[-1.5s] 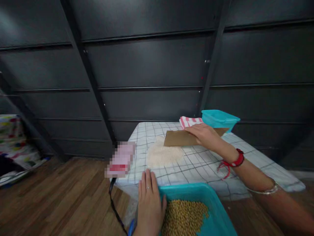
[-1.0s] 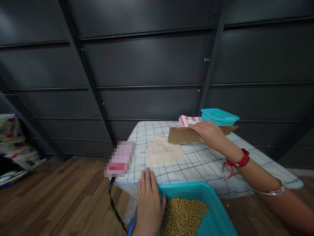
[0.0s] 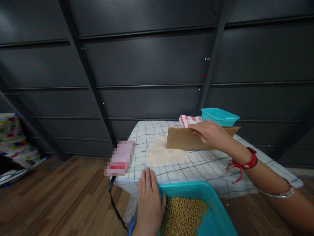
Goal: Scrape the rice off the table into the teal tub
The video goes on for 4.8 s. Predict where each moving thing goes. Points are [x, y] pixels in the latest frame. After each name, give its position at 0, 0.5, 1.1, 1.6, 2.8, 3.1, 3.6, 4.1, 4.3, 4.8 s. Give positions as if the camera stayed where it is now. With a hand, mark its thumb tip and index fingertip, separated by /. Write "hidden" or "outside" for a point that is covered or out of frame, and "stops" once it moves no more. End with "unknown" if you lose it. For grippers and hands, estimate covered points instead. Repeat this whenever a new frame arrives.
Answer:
brown cardboard strip: [199, 139] [203, 146] [211, 146] [218, 162] [231, 173] [235, 174] [236, 178] [222, 166] [221, 168] [213, 145]
right hand: [196, 130]/[187, 130] [211, 143]/[193, 140] [218, 146]/[197, 142] [226, 159]/[204, 158] [236, 171]/[220, 173] [243, 170]/[223, 173] [244, 177]/[230, 179] [231, 163]/[213, 166] [230, 164]/[211, 166] [215, 144]/[201, 143]

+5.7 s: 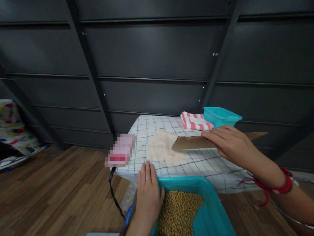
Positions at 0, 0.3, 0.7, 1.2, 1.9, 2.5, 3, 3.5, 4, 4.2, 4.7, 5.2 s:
brown cardboard strip: [214, 141] [217, 151] [219, 154] [221, 161] [222, 161] [214, 154] [211, 157] [215, 165] [219, 167] [218, 166] [229, 158] [208, 138]
right hand: [219, 139]/[201, 137] [223, 149]/[204, 147] [227, 153]/[205, 152] [228, 159]/[208, 159] [230, 159]/[210, 160] [219, 152]/[200, 151] [208, 156]/[196, 158] [213, 166]/[205, 172] [219, 168]/[212, 175] [220, 165]/[206, 170] [239, 158]/[219, 157] [201, 132]/[195, 128]

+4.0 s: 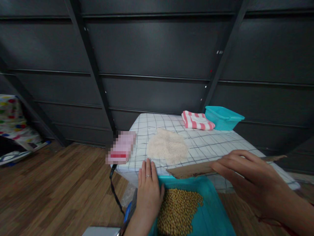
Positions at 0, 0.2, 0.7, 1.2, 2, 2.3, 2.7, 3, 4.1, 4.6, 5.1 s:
brown cardboard strip: [221, 167] [220, 165] [232, 158] [209, 138] [196, 133] [190, 127] [197, 130] [200, 134] [216, 143] [226, 146] [234, 157]
right hand: [221, 167]/[214, 175] [222, 164]/[208, 169] [242, 158]/[221, 157] [203, 131]/[196, 128] [201, 132]/[189, 131] [191, 122]/[183, 121] [198, 127]/[188, 126] [199, 126]/[191, 126] [220, 137]/[204, 135] [233, 138]/[216, 138] [242, 153]/[220, 151]

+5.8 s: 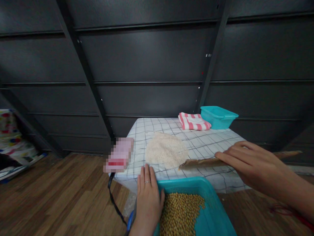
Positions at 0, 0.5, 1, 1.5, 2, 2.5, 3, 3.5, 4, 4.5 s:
brown cardboard strip: [232, 161] [223, 160] [217, 169] [191, 127] [201, 130] [182, 130] [190, 135] [189, 131] [199, 136] [186, 137]
right hand: [238, 158]/[216, 158] [222, 159]/[207, 161] [218, 167]/[210, 175] [190, 124]/[180, 122] [204, 128]/[189, 128] [180, 126]/[172, 125] [192, 132]/[181, 131] [188, 125]/[180, 125] [198, 132]/[187, 131] [188, 132]/[177, 132]

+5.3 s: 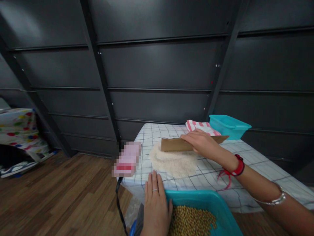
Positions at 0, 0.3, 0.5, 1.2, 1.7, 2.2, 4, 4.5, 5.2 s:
brown cardboard strip: [191, 143] [195, 146] [200, 142] [204, 144] [197, 142] [189, 138] [193, 138] [180, 130] [172, 131]
right hand: [194, 141]/[181, 140] [199, 143]/[185, 142] [203, 139]/[190, 137] [209, 142]/[195, 140] [202, 141]/[188, 139] [189, 136]/[179, 135] [184, 130]/[183, 125] [172, 123]/[172, 118] [166, 127]/[166, 121]

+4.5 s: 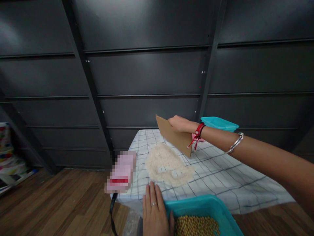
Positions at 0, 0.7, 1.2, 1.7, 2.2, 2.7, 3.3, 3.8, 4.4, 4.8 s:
brown cardboard strip: [174, 135] [167, 137] [172, 138] [186, 136] [197, 152] [173, 151] [183, 147] [169, 152] [166, 148] [177, 151]
pile of white rice: [167, 164] [167, 163] [165, 164] [166, 164] [166, 164] [165, 164] [163, 165] [162, 165] [158, 166] [158, 165]
right hand: [166, 129]/[166, 123] [160, 133]/[160, 127] [184, 136]/[175, 132] [206, 135]/[193, 129] [213, 154]/[197, 146] [185, 161]/[170, 151] [193, 149]/[176, 141] [172, 154]/[160, 147] [172, 145]/[160, 136] [179, 152]/[168, 147]

